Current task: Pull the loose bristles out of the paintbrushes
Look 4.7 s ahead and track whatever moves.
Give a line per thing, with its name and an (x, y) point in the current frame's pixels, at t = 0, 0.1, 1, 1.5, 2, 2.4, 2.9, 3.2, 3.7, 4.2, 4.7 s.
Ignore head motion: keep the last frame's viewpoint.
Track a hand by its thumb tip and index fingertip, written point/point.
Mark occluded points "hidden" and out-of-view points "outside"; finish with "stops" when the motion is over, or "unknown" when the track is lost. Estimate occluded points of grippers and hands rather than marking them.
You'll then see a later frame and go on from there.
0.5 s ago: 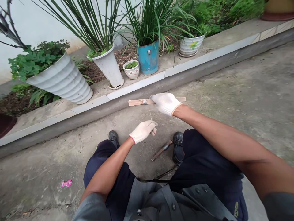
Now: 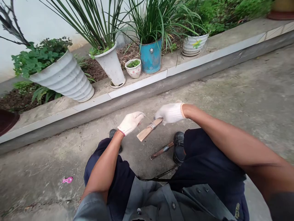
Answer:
light wooden stick wound with string: (156, 123) (153, 118) (154, 123) (159, 102) (153, 124) (159, 103) (155, 103) (152, 104) (155, 103) (158, 103) (155, 126)
dark wooden stick wound with string: (162, 151) (162, 150) (158, 158) (159, 158) (159, 167) (159, 167) (160, 173) (161, 172) (163, 168) (165, 168) (169, 169)
left hand: (143, 116)/(145, 119) (145, 116)/(145, 121) (144, 117)/(142, 123) (155, 123)/(157, 126) (146, 119)/(144, 124) (156, 125)/(157, 129) (144, 118)/(143, 123) (151, 120)/(152, 125) (144, 119)/(142, 125) (156, 125)/(156, 129) (145, 118)/(146, 123)
right hand: (163, 123)/(161, 123) (160, 120)/(157, 119) (161, 122)/(159, 122) (157, 105)/(155, 104) (159, 122)/(156, 121) (157, 105)/(155, 105) unknown

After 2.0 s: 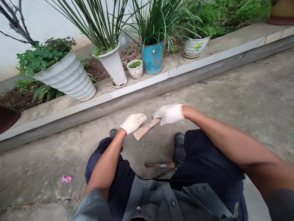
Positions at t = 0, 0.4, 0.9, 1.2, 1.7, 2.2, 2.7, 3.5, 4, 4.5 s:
light wooden stick wound with string: (154, 123) (160, 103) (156, 103) (153, 103) (156, 103) (159, 103) (156, 125) (162, 113) (156, 101) hidden
dark wooden stick wound with string: (159, 165) (160, 165) (161, 171) (162, 170) (164, 167) (166, 166) (169, 168) (170, 164) (167, 164) (169, 162)
left hand: (147, 118)/(146, 123) (157, 124)/(158, 128) (145, 117)/(144, 122) (153, 119)/(153, 124) (145, 118)/(143, 124) (157, 124)/(157, 128) (147, 117)/(147, 122) (142, 115)/(142, 120) (154, 121)/(155, 126) (144, 117)/(143, 123)
right hand: (160, 122)/(157, 120) (158, 105)/(157, 104) unknown

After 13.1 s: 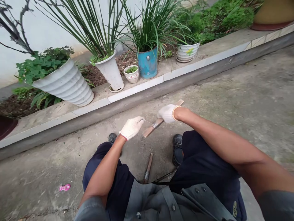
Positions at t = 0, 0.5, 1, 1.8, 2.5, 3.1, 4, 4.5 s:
light wooden stick wound with string: (163, 118) (152, 99) hidden hidden (158, 99) (150, 113) (151, 107) (166, 115)
dark wooden stick wound with string: (148, 168) (142, 166) (143, 166) (138, 155) (134, 139) (136, 136) (140, 131) (146, 127)
right hand: (163, 121)/(162, 120) (152, 105)/(154, 103) unknown

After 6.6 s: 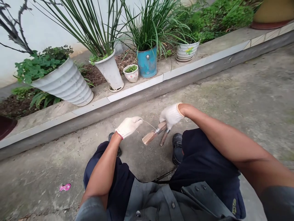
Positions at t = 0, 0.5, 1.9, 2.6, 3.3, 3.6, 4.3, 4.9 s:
light wooden stick wound with string: (153, 102) (151, 102) (166, 101) (155, 98) (151, 112) (162, 98) (148, 107) (160, 126)
dark wooden stick wound with string: (165, 136) (168, 134) (167, 138) (167, 139) (163, 140) (161, 140) (162, 146) (161, 148)
left hand: (142, 122)/(142, 125) (148, 123)/(147, 129) (143, 122)/(141, 129) (148, 122)/(150, 125) unknown

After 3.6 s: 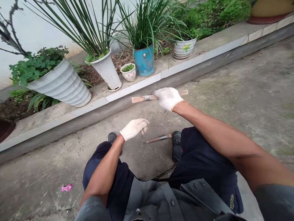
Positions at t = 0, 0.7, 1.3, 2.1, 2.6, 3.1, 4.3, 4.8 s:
light wooden stick wound with string: (159, 96) (145, 107) (158, 125) (156, 109) (155, 99) (154, 129) (150, 104) (155, 125)
dark wooden stick wound with string: (159, 139) (160, 145) (160, 147) (148, 159) (139, 162) (127, 156) (124, 153) (125, 153)
left hand: (146, 123)/(149, 125) (142, 117)/(144, 122) (142, 120)/(142, 125) (143, 121)/(144, 125) (144, 121)/(145, 126) (138, 117)/(139, 121) (145, 123)/(145, 129) (139, 120)/(139, 125)
right hand: (158, 100)/(157, 99) (150, 112)/(148, 109) (163, 125)/(162, 124) unknown

